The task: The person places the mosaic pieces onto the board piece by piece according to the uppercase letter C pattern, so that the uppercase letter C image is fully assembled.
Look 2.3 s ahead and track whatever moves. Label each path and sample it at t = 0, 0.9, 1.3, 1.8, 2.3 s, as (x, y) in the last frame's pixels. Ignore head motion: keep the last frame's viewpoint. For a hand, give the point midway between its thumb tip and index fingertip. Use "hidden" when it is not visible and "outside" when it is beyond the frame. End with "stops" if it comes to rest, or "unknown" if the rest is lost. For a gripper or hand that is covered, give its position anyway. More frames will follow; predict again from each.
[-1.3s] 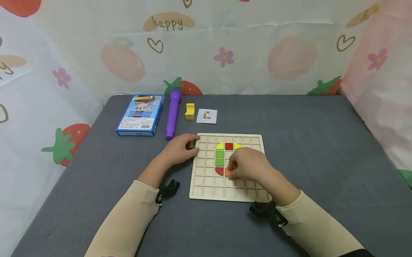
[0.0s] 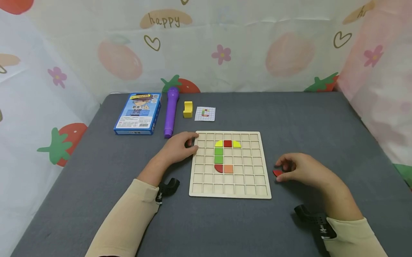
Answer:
red quarter-circle mosaic piece: (277, 173) (275, 169) (278, 169) (275, 157) hidden
right hand: (267, 171) (269, 164) (268, 167) (263, 159) unknown

